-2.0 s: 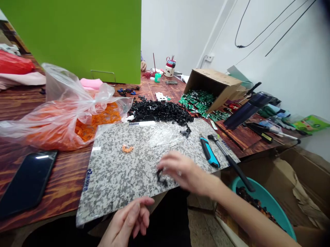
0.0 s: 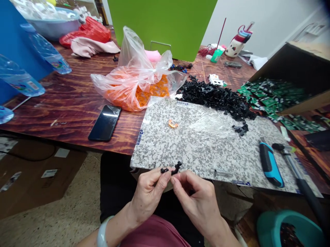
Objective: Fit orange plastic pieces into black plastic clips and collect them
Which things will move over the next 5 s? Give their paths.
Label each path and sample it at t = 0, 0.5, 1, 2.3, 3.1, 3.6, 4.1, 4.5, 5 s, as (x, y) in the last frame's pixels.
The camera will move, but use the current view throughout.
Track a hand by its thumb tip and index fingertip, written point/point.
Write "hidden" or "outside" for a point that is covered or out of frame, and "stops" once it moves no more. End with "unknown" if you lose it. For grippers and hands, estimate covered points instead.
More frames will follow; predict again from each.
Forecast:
black plastic clip: (173, 169) (167, 169) (168, 177) (163, 190) (159, 180) (157, 184) (151, 174) (144, 168) (149, 163)
left hand: (168, 174)/(175, 183) (163, 171)/(167, 185) (165, 180)/(160, 197) (160, 182)/(154, 201) (157, 183)/(162, 196) (153, 188)/(155, 203) (149, 178)/(149, 191) (135, 162)/(143, 177) (144, 163)/(150, 173)
right hand: (174, 179)/(174, 187) (173, 181)/(173, 182) (177, 182)/(174, 182) (167, 195)/(168, 190) (167, 179)/(164, 176) (162, 188)/(160, 192) (154, 178)/(153, 180) (171, 132)/(173, 128) (179, 137)/(178, 138)

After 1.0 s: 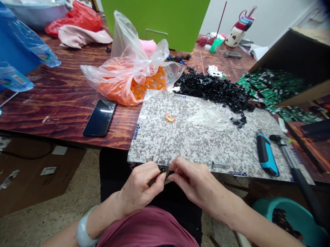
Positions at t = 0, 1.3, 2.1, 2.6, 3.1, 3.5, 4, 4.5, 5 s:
black plastic clip: (165, 170) (160, 183) (157, 174) (154, 177) (147, 168) (140, 162) (145, 158) (153, 161) (156, 162)
curved orange plastic piece: (170, 119) (170, 119) (170, 119) (170, 119) (170, 119) (167, 120) (171, 124) (156, 164) (157, 162)
left hand: (162, 174)/(158, 190) (157, 176)/(151, 195) (154, 177)/(160, 189) (149, 181)/(152, 196) (145, 172)/(147, 185) (131, 156)/(140, 171) (140, 157)/(148, 167) (146, 163)/(156, 174) (157, 168)/(160, 175)
right hand: (174, 175)/(171, 175) (165, 188)/(165, 183) (164, 172)/(161, 169) (158, 182)/(156, 185) (150, 172)/(150, 174) (168, 126)/(170, 122) (176, 131)/(175, 131) (168, 165)/(159, 160) (168, 165)/(159, 157)

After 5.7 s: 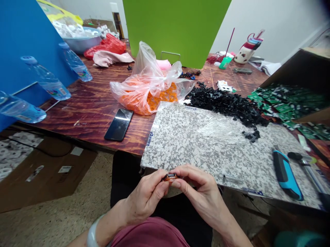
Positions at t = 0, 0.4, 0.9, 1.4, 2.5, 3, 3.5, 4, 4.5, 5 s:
black plastic clip: (170, 176) (172, 182) (173, 184) (173, 185) hidden hidden hidden hidden hidden hidden
curved orange plastic piece: (170, 178) (171, 185) (172, 187) (173, 187) hidden hidden hidden hidden hidden hidden
black plastic clip: hidden hidden hidden hidden hidden (261, 132) (252, 132) (199, 166) (190, 168) (189, 162)
left hand: (167, 183)/(171, 191) (167, 189)/(169, 200) (169, 191)/(172, 201) (170, 192)/(171, 203) (174, 195)/(182, 193) unknown
right hand: (174, 181)/(168, 178) (175, 188)/(168, 186) (177, 190)/(169, 188) (178, 190)/(170, 191) outside (271, 134)/(264, 132) (255, 135)/(251, 134) (213, 165)/(210, 162) (206, 141)/(205, 142) (208, 142)/(207, 142)

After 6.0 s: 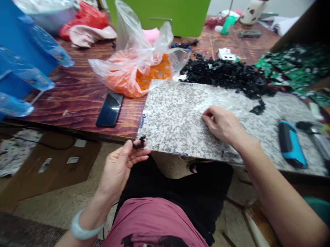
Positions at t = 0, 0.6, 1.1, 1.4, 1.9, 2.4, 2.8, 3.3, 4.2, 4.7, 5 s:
black plastic clip: (139, 143) (155, 143) (165, 145) (165, 147) (166, 150) (169, 151) (167, 150) (169, 156) (164, 154) (161, 156) (165, 156)
left hand: (135, 141)/(142, 145) (151, 141)/(161, 142) (161, 147)/(171, 145) (162, 148)/(173, 149) (161, 153)/(172, 162) (164, 153)/(173, 159) (163, 152)/(166, 164) (164, 160)/(162, 174) (161, 152)/(168, 155) (162, 156)/(166, 166) (165, 154)/(172, 159)
right hand: (206, 118)/(205, 119) (172, 145)/(168, 142) (167, 155)/(164, 159) (167, 157)/(164, 162) (164, 161)/(164, 167) (164, 160)/(166, 168) (167, 158)/(171, 159) (173, 165)/(170, 164) (166, 161)/(167, 157) (166, 155)/(168, 163) (172, 150)/(169, 156)

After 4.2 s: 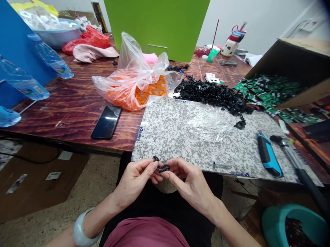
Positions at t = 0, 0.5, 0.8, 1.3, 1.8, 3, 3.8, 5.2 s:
black plastic clip: (162, 167) (159, 168) (163, 168) (161, 166) (161, 164) (167, 168) (153, 138) (156, 134)
left hand: (159, 164)/(165, 168) (159, 168)/(164, 178) (163, 167)/(169, 171) (159, 163)/(166, 166) (161, 166)/(167, 168) (165, 168)/(167, 175) (155, 139)/(156, 151) (150, 134)/(160, 141)
right hand: (164, 173)/(164, 169) (164, 167)/(165, 175) (170, 163)/(166, 169) (171, 163)/(165, 160) (164, 170)/(164, 160) (166, 162)/(160, 161) (156, 135)/(160, 144) unknown

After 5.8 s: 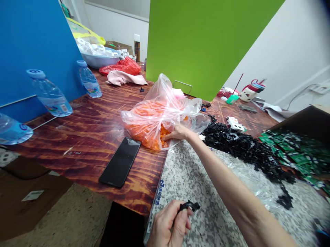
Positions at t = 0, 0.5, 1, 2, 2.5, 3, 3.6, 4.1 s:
black plastic clip: (190, 206) (188, 204) (190, 209) (191, 204) (191, 204) (200, 219) outside outside
handful of orange plastic pieces: hidden (178, 128) (192, 174) (197, 175) stops
pair of curved orange plastic pieces: hidden hidden hidden (217, 174) (218, 182) (221, 242) (234, 242) (218, 231)
left hand: (186, 210)/(193, 218) (187, 210)/(193, 217) (189, 215)/(194, 219) (189, 214)/(191, 218) (191, 213)/(192, 215) (200, 227)/(199, 236) outside outside
right hand: (165, 136)/(166, 123) (175, 137)/(172, 129) (198, 187)/(187, 170) (216, 167)/(214, 171) (222, 173)/(220, 174) (222, 235)/(219, 233) outside (223, 226)/(224, 224)

